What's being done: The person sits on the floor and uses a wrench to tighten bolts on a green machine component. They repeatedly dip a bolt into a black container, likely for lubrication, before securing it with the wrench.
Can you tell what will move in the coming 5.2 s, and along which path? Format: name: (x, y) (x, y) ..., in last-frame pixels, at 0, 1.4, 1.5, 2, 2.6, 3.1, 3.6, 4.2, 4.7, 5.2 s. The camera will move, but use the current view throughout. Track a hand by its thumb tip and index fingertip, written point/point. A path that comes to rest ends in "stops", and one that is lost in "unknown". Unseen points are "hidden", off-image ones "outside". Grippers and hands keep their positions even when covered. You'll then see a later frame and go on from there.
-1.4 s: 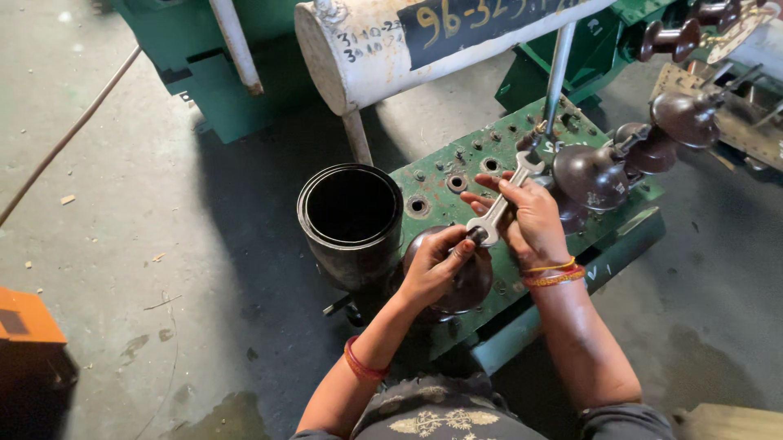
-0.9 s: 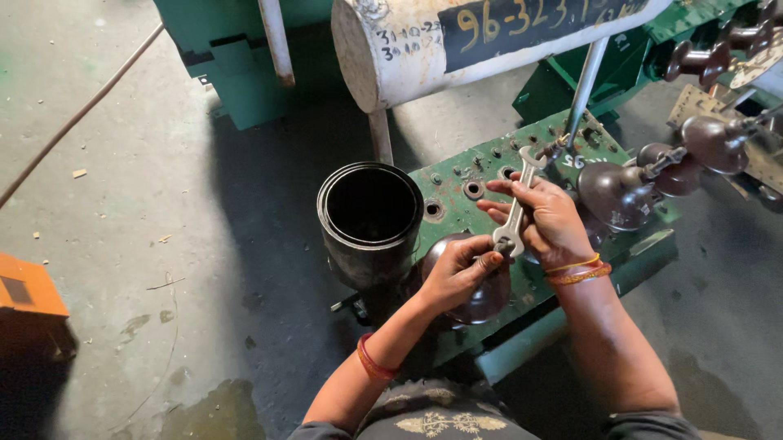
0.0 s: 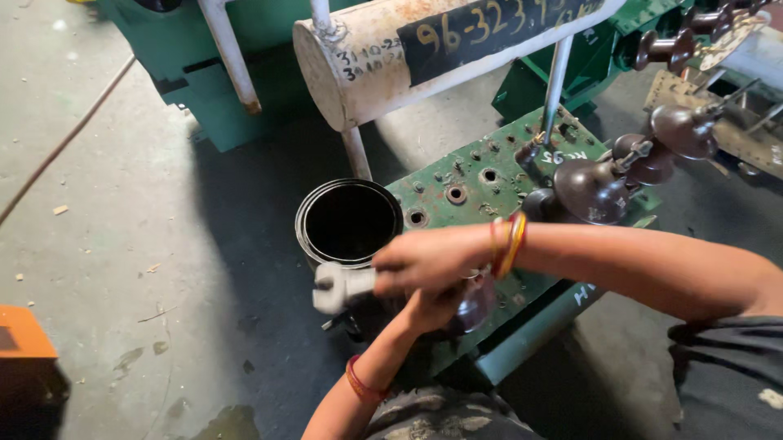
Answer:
silver open-ended wrench: (382, 281) (444, 315) (449, 317) (456, 191) (554, 286) (371, 249) (553, 250) (462, 371) (674, 374) (665, 375)
small metal nut: hidden (422, 264) (428, 265) (459, 252) (471, 262) (473, 260) (474, 259) (464, 263) stops
left hand: (467, 317)/(471, 301) (438, 275)/(447, 251) (437, 281)/(449, 256) (457, 263)/(469, 259) (470, 277)/(479, 259) (467, 274)/(475, 257) (474, 282)/(483, 252) (468, 305)/(476, 262) (480, 277)/(471, 257) (485, 277)/(472, 263)

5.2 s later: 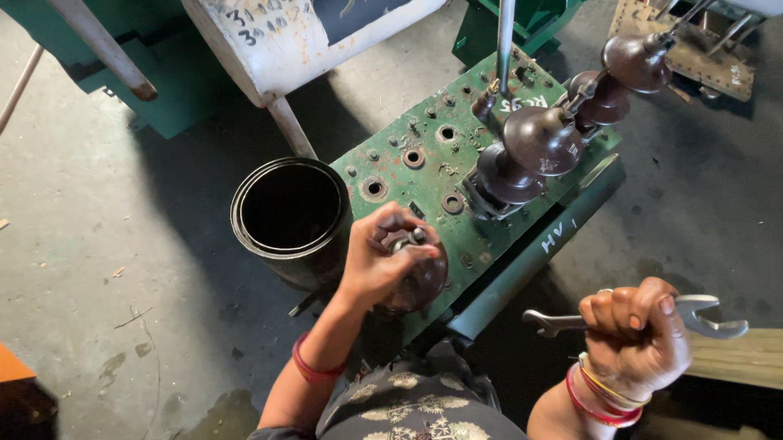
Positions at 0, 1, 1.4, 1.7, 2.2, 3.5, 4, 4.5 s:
silver open-ended wrench: (624, 320) (629, 323) (622, 320) (620, 317) (618, 317) (605, 310) (597, 311) (582, 253)
left hand: (437, 246)/(424, 232) (431, 250)/(421, 228) (427, 253)/(431, 226) (417, 240)/(415, 213) (434, 247)/(431, 224) (440, 236)/(431, 222) (427, 231)/(433, 226) (413, 225)/(428, 234)
right hand: (670, 300)/(642, 333) (681, 296)/(647, 330) (676, 293)/(646, 326) (671, 288)/(642, 321) (666, 288)/(638, 321) (644, 278)/(622, 312) (642, 278)/(614, 314) (672, 236)/(615, 259)

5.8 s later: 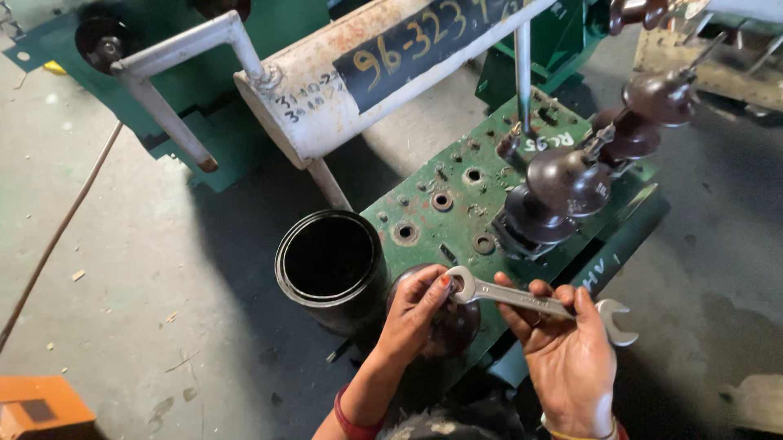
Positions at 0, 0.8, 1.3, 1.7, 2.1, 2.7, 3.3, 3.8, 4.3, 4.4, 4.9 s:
silver open-ended wrench: (538, 303) (542, 316) (554, 315) (546, 333) (544, 326) (459, 212) (619, 233) (627, 284) (633, 323) (632, 305) (526, 287)
left hand: (448, 280)/(458, 289) (458, 279)/(464, 284) (456, 277)/(462, 291) (447, 278)/(455, 295) (448, 281)/(455, 294) (450, 291)/(461, 281) (471, 276)/(452, 266) (474, 270)/(467, 255) (328, 237)/(305, 222) (347, 252)/(336, 237) (461, 312)/(450, 279)
right hand: (586, 288)/(566, 305) (590, 304)/(569, 320) (606, 304)/(579, 316) (617, 335)/(569, 334) (597, 311)/(569, 315) (452, 171)/(442, 194) (650, 141)/(616, 198) (654, 205)/(630, 236) (657, 230)/(647, 225) (649, 236)/(643, 226) (546, 276)/(552, 267)

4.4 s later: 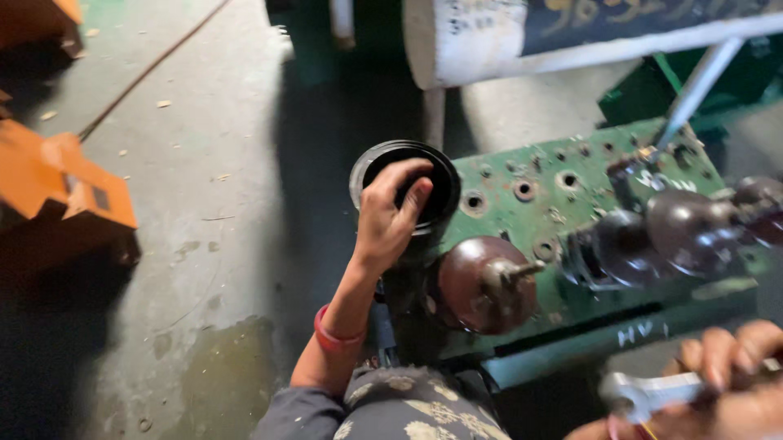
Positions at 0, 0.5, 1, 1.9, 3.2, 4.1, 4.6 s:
silver open-ended wrench: (703, 386) (587, 312) (548, 366) (545, 380) (537, 378) (545, 368) (550, 367)
small metal nut: (507, 275) (507, 275) (516, 285) (514, 296) (513, 286) (513, 285) (519, 288)
left hand: (438, 189)/(432, 170) (515, 301)/(521, 266) (509, 313)/(521, 271) (520, 326)/(521, 273) (509, 297)/(519, 272) (518, 324)/(531, 270) (525, 328)/(535, 276)
right hand: (775, 330)/(773, 317) (618, 312)/(628, 307) (568, 385)/(577, 377) (572, 393)/(563, 379) (527, 316)/(513, 345) (529, 318)/(515, 340) (559, 375)/(564, 344)

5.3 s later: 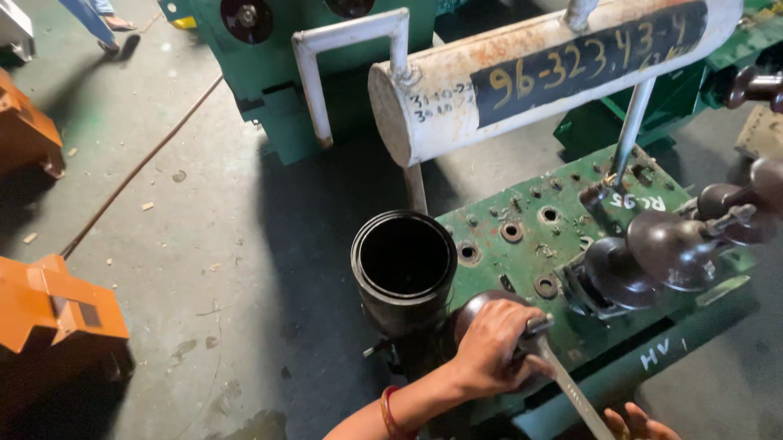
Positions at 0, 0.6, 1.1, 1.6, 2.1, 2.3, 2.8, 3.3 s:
silver open-ended wrench: (585, 409) (609, 373) (494, 256) (501, 414) (630, 354) (603, 336) (585, 390) (525, 253)
small metal nut: (531, 331) (528, 334) (523, 337) (525, 332) (529, 328) (521, 324) (523, 328) (532, 312)
left hand: (552, 374)/(540, 318) (559, 379)/(534, 328) (551, 360)/(529, 321) (533, 358)/(527, 318) (529, 348)/(537, 314) (526, 349)/(534, 309) (518, 358)/(536, 315) (525, 338)/(519, 267)
right hand: (612, 410)/(616, 399) (666, 341)/(688, 337) (459, 198)/(453, 199) outside (700, 365)/(689, 353) (646, 327)/(655, 314) (628, 412)/(629, 393) (510, 228)/(514, 182)

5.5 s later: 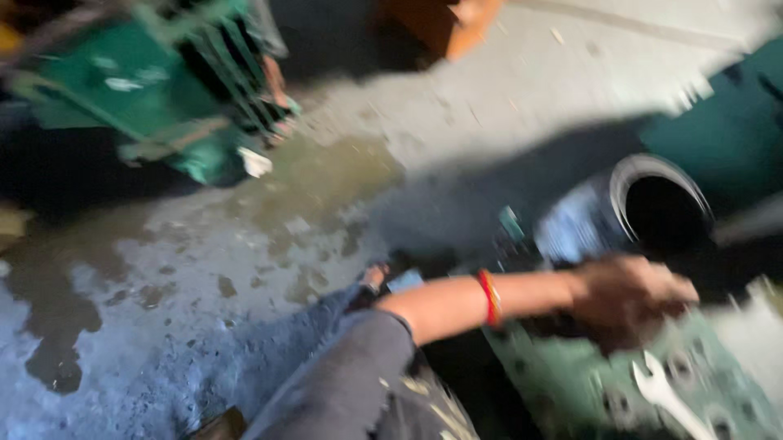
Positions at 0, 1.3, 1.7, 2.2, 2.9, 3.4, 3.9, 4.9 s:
silver open-ended wrench: hidden (663, 415) (611, 414) (707, 391) (608, 371) outside outside outside
small metal nut: hidden (626, 327) (612, 334) (634, 338) (656, 331) (641, 337) (641, 338) (639, 343)
left hand: (664, 329)/(703, 309) (649, 312)/(646, 318) (640, 317)/(651, 321) (636, 334)/(656, 328) (614, 349)/(662, 332) (635, 347)/(666, 344) (641, 354)/(664, 342) (652, 375)/(650, 330)

